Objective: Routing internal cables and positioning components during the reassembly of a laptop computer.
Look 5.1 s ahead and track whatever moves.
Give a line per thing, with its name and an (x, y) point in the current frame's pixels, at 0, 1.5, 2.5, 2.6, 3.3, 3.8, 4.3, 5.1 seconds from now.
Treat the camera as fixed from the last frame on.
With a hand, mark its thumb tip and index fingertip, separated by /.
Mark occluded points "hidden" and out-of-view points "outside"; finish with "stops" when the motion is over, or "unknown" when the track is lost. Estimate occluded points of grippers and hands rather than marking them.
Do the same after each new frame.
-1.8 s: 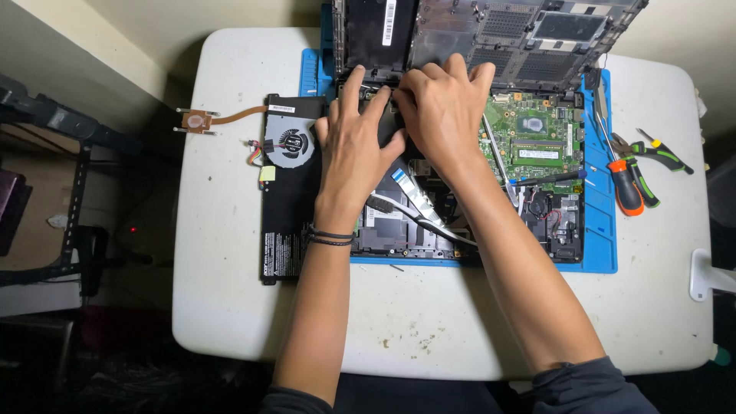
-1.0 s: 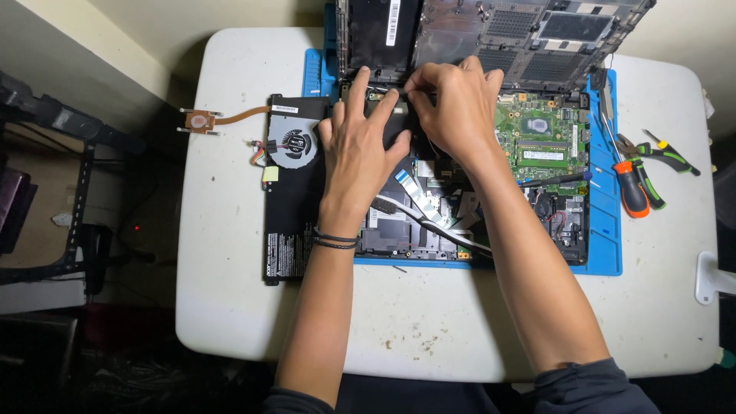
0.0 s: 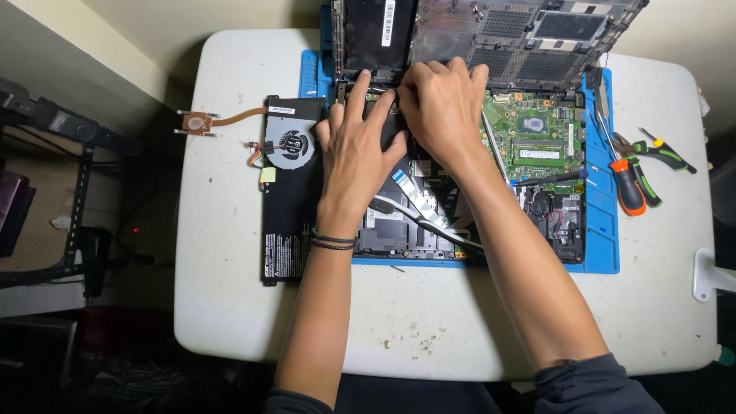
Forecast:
right hand: (406, 84)/(413, 92) (407, 81)/(408, 91) (405, 82)/(408, 91) (404, 82)/(407, 88) (404, 89)/(410, 98) (405, 93)/(403, 94) (410, 105)/(410, 105) (405, 91)/(400, 90)

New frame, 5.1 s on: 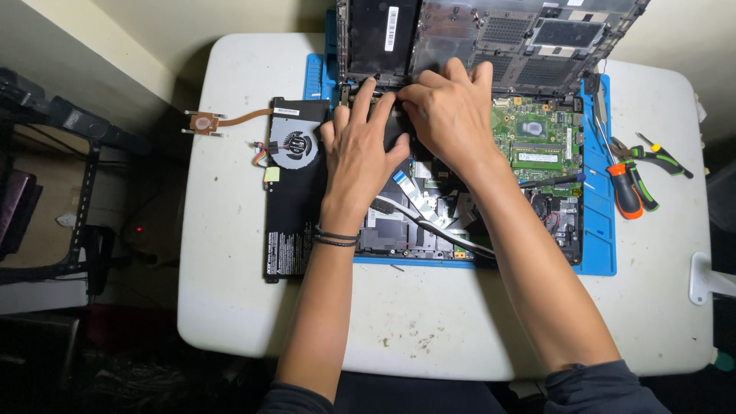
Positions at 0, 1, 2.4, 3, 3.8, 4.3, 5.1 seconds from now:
thin black and white antenna wires: (397, 97) (402, 96) (416, 107) stops
left hand: (403, 138)/(391, 99) (402, 139)/(394, 101) (405, 140)/(405, 105) (405, 139)/(407, 106) (406, 139)/(412, 111) (406, 139)/(412, 111) (404, 140)/(417, 129)
right hand: (406, 94)/(401, 92) (418, 96)/(411, 99) (484, 144)/(476, 142) (433, 135)/(439, 131) (424, 130)/(423, 127) (421, 144)/(422, 133) (439, 141)/(429, 131)

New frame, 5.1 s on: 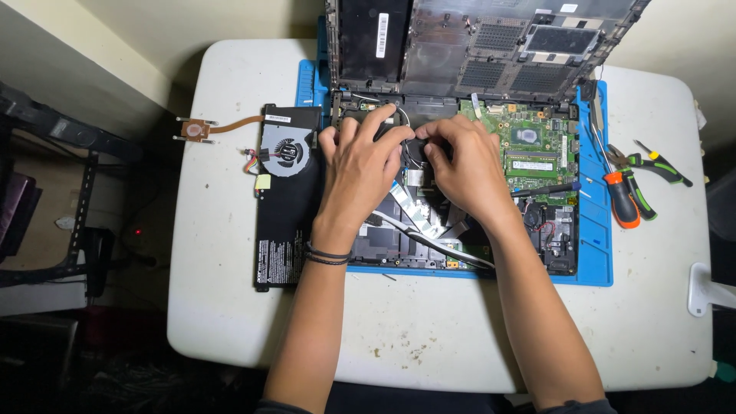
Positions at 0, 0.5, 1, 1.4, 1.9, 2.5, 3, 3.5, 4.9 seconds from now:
left hand: (394, 149)/(407, 138) (398, 148)/(402, 131) (396, 147)/(407, 123) (395, 148)/(407, 130) (391, 150)/(407, 134) (394, 148)/(408, 142) (399, 154)/(403, 143) (398, 155)/(391, 139) (401, 152)/(406, 130)
right hand: (430, 150)/(420, 140) (425, 137)/(411, 125) (411, 146)/(413, 141) (416, 141)/(423, 129) (428, 131)/(420, 131) (406, 115)/(406, 113) (416, 110)/(425, 109) (415, 111)/(421, 110) (418, 145)/(410, 150)

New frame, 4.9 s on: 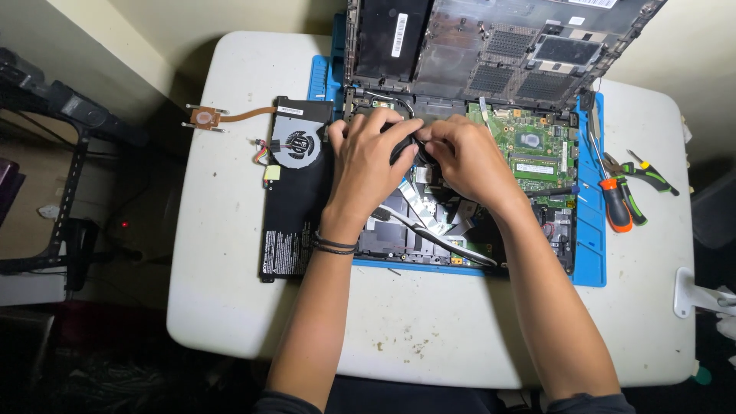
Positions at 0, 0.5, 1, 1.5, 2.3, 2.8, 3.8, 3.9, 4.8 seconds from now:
left hand: (412, 148)/(418, 128) (417, 154)/(421, 148) stops
right hand: (429, 143)/(421, 147) (435, 160)/(424, 164) (448, 168)/(444, 167) (447, 192)/(446, 173) (450, 183)/(450, 177) (444, 175)/(452, 170) (440, 167)/(441, 165) stops

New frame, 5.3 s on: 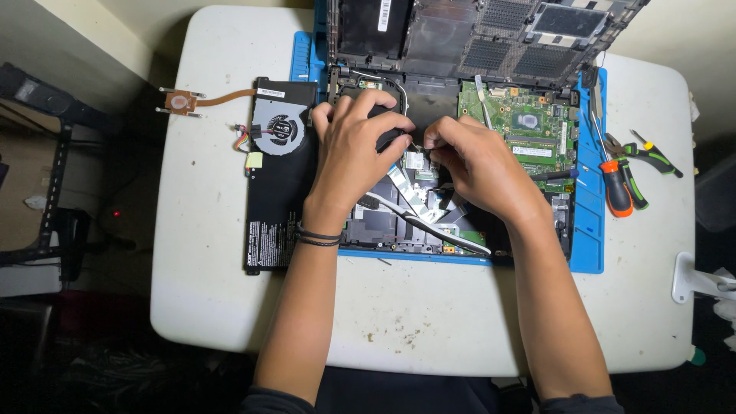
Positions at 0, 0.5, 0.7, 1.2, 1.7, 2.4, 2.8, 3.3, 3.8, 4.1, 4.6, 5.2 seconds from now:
left hand: (406, 139)/(407, 132) (408, 138)/(409, 132) (409, 138)/(408, 131) (408, 138)/(409, 132) (408, 138)/(409, 131) (408, 139)/(409, 133) (409, 140)/(410, 133) (419, 151)/(423, 151) (429, 178)/(427, 166) (427, 171)/(429, 162) (426, 172)/(429, 167) (422, 173)/(429, 153)
right hand: (428, 154)/(431, 148) (431, 154)/(435, 144) (429, 156)/(434, 147) (432, 157)/(436, 145) (433, 160)/(435, 147) (434, 157)/(433, 154) (430, 157)/(419, 155) (437, 155)/(442, 157) (434, 159)/(441, 161) (444, 161)/(448, 160) (442, 165)/(445, 164) (447, 157)/(449, 154)

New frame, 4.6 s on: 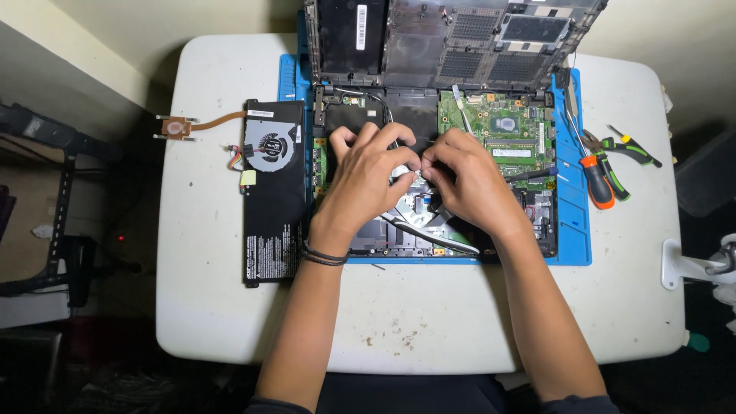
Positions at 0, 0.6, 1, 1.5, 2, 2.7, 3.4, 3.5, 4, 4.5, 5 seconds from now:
left hand: (410, 178)/(412, 173) (405, 179)/(410, 160) (387, 158)/(392, 150) (392, 154)/(397, 149) (386, 150)/(393, 151) (384, 155)/(389, 153) (384, 154)/(386, 152) stops
right hand: (425, 170)/(428, 169) (428, 163)/(430, 160) (405, 161)/(405, 155) (420, 150)/(414, 152) (402, 158)/(402, 153) (396, 158)/(395, 153) (404, 152)/(396, 154) (407, 149)/(397, 152) (393, 157)/(398, 157) (394, 150)/(400, 156) (395, 158)/(395, 157)

